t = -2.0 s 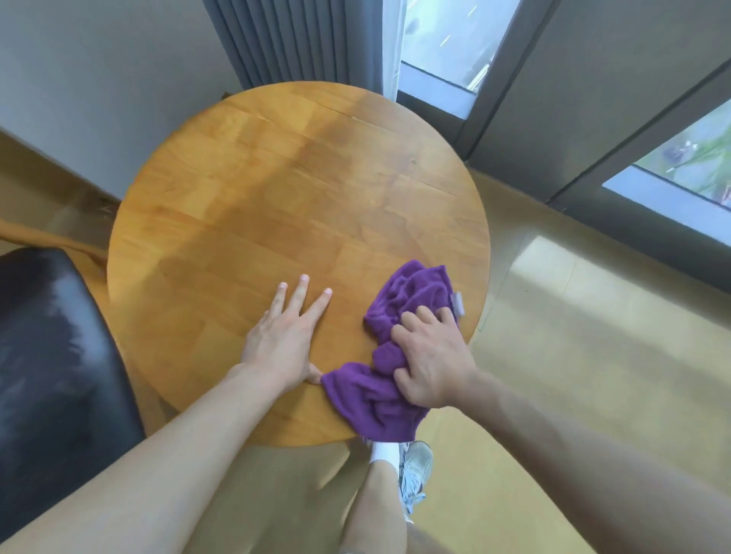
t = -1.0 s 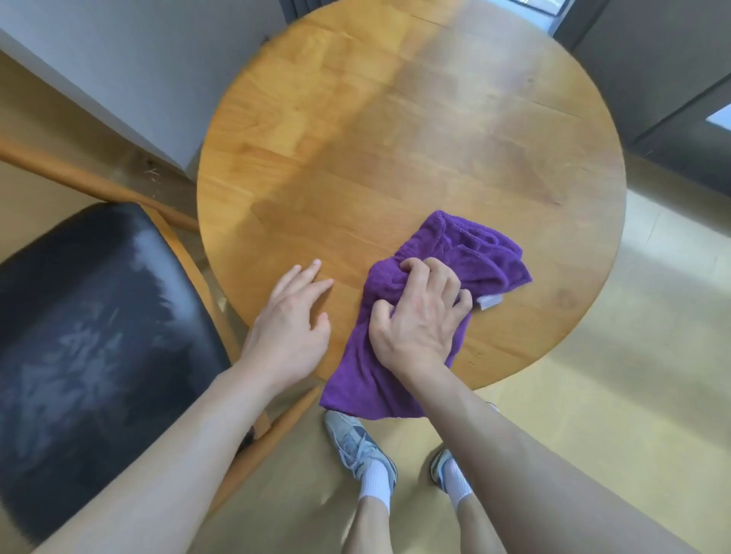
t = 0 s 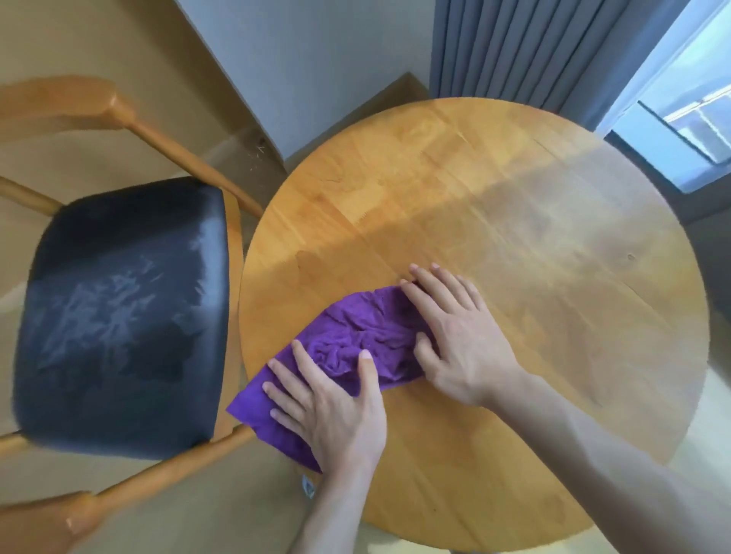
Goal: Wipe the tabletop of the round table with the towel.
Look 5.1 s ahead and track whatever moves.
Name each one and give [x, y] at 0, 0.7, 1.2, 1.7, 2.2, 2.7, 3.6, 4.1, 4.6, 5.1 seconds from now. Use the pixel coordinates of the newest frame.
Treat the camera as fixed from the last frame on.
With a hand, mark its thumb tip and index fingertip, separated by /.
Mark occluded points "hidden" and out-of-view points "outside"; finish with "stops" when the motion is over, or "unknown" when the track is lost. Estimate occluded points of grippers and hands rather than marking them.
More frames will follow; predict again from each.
purple towel: [343, 352] [355, 324] [362, 234] [369, 230] [463, 199] [508, 208] [344, 264] [361, 342] [368, 345] [365, 420]
left hand: [361, 351]/[292, 345] [366, 268]/[289, 257] [405, 213]/[386, 141] [405, 197]/[365, 137] [520, 182]/[507, 108] [571, 201]/[589, 141] [357, 232]/[337, 190] [366, 311]/[327, 275] [367, 302]/[332, 266] [352, 398]/[303, 369]
right hand: [424, 335]/[406, 284] [464, 262]/[475, 208] [466, 261]/[474, 208] [538, 233]/[569, 189] [554, 234]/[577, 197] [601, 245]/[630, 208] [597, 250]/[624, 210] [417, 271]/[416, 223] stops

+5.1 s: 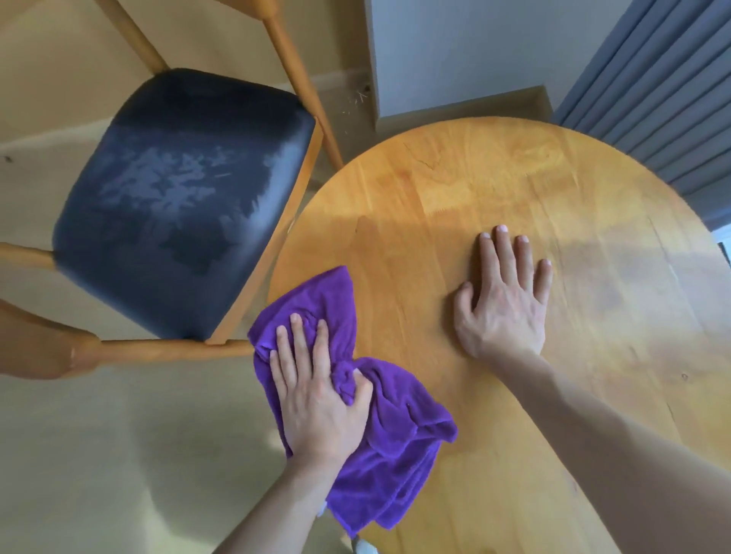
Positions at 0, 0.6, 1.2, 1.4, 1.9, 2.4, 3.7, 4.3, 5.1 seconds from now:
purple towel: [352, 397] [363, 418] [487, 488] [462, 481] [374, 439] [376, 388] [492, 379] [572, 471] [613, 445]
left hand: [349, 371]/[318, 325] [363, 381]/[323, 342] [506, 465]/[445, 422] [477, 455]/[433, 400] [370, 389]/[319, 356] [379, 342]/[329, 311] [520, 341]/[475, 290] [614, 453]/[544, 401] [672, 427]/[593, 358]
right hand: [468, 287]/[490, 237] [439, 314]/[431, 265] [442, 311]/[432, 263] [447, 309]/[430, 261] [432, 315]/[432, 262] [437, 316]/[430, 266] [594, 350]/[563, 296] [593, 344]/[565, 293] [634, 285]/[604, 243]

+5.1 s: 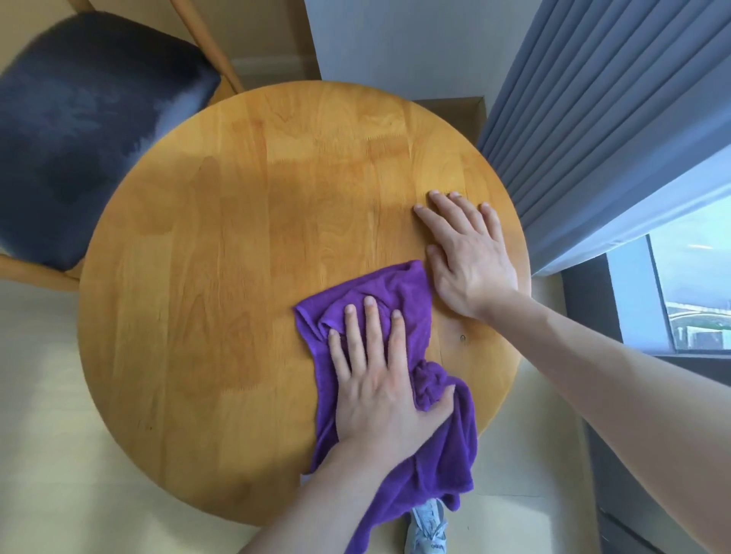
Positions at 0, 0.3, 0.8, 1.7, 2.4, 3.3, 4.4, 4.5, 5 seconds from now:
purple towel: [388, 394] [374, 344] [403, 388] [400, 257] [410, 232] [410, 219] [448, 301] [434, 307] [420, 375]
left hand: [447, 384]/[391, 312] [406, 292]/[371, 244] [441, 365]/[398, 306] [437, 203]/[405, 164] [444, 187]/[428, 140] [281, 209]/[269, 162] [284, 219]/[278, 168] [288, 220]/[282, 168] [238, 385]/[291, 260]
right hand: [434, 246]/[422, 207] [436, 248]/[422, 209] [442, 251]/[425, 213] [474, 223]/[469, 190] [489, 231]/[486, 183] [372, 180]/[402, 140] [436, 276]/[461, 251] [409, 283]/[447, 263] [377, 366]/[422, 341]

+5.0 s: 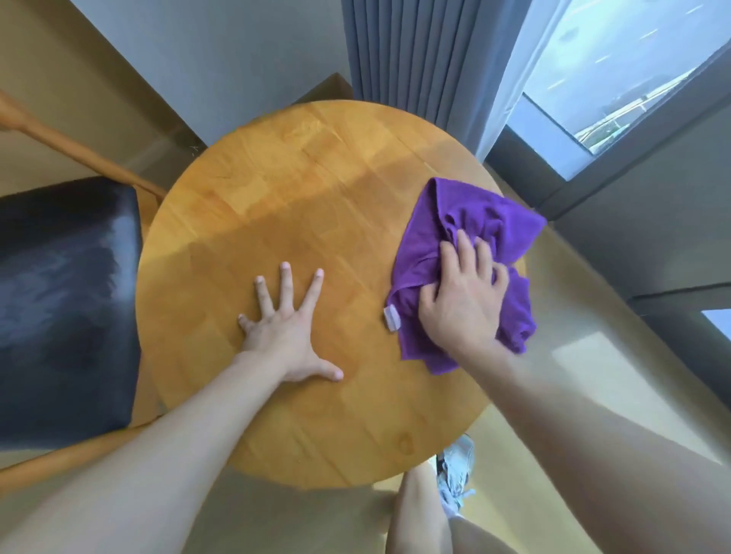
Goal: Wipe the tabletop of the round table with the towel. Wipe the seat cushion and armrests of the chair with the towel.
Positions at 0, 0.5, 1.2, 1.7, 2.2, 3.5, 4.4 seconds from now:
purple towel: [463, 274] [451, 326] [331, 379] [325, 400] [202, 392] [16, 321] [14, 309]
left hand: [348, 378]/[318, 267] [346, 377]/[317, 265] [242, 329]/[247, 288] [291, 339]/[290, 302] [107, 372]/[114, 346] outside outside
right hand: [431, 290]/[445, 254] [415, 332]/[432, 296] [312, 407]/[298, 366] [322, 386]/[344, 346] [195, 354]/[226, 354] [29, 324]/[27, 285] [30, 321]/[40, 288]

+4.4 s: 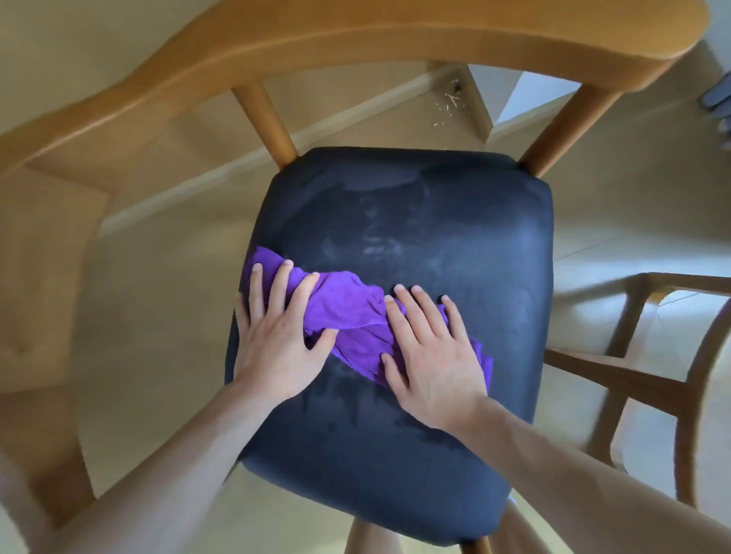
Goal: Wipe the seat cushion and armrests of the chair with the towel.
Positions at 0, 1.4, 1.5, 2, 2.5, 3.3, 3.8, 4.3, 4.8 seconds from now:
purple towel: [363, 326] [394, 238] [397, 245] [411, 289] [425, 352] [479, 211] [468, 257] [470, 260] [499, 261]
left hand: [330, 329]/[314, 281] [361, 221]/[353, 197] [361, 235]/[354, 211] [371, 294]/[364, 274] [379, 348]/[374, 329] [461, 211]/[463, 164] [405, 323]/[434, 277] [330, 318]/[298, 209] [338, 316]/[300, 206]
right hand: [389, 354]/[396, 303] [405, 234]/[428, 229] [404, 253]/[425, 250] [403, 314]/[429, 317] [427, 367]/[451, 372] [502, 219]/[525, 189] [463, 344]/[486, 315] [407, 228]/[471, 188] [485, 221]/[521, 190]

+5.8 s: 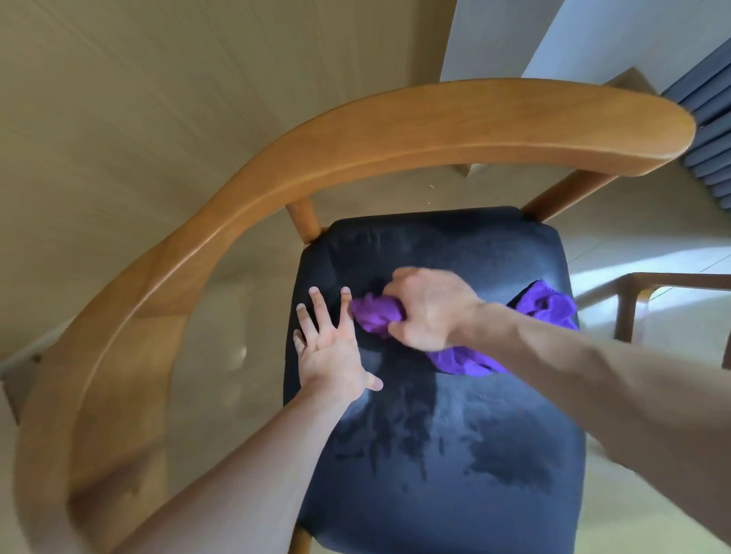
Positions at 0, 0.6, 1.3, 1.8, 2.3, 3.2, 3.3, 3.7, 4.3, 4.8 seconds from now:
purple towel: [468, 331] [466, 261] [476, 277] [464, 252] [465, 244] [424, 276] [430, 260] [418, 261] [412, 262] [400, 263]
left hand: [385, 380]/[340, 281] [383, 380]/[339, 281] [381, 381]/[339, 284] [383, 380]/[338, 287] [382, 380]/[337, 286] [352, 428]/[344, 324] stops
right hand: [391, 323]/[396, 317] [394, 232]/[401, 194] [396, 274]/[401, 239] [390, 245]/[386, 220] [396, 224]/[410, 207] [341, 303]/[321, 295] [353, 258]/[341, 239] [325, 274]/[319, 254] [328, 274]/[317, 249] [327, 290]/[306, 265]

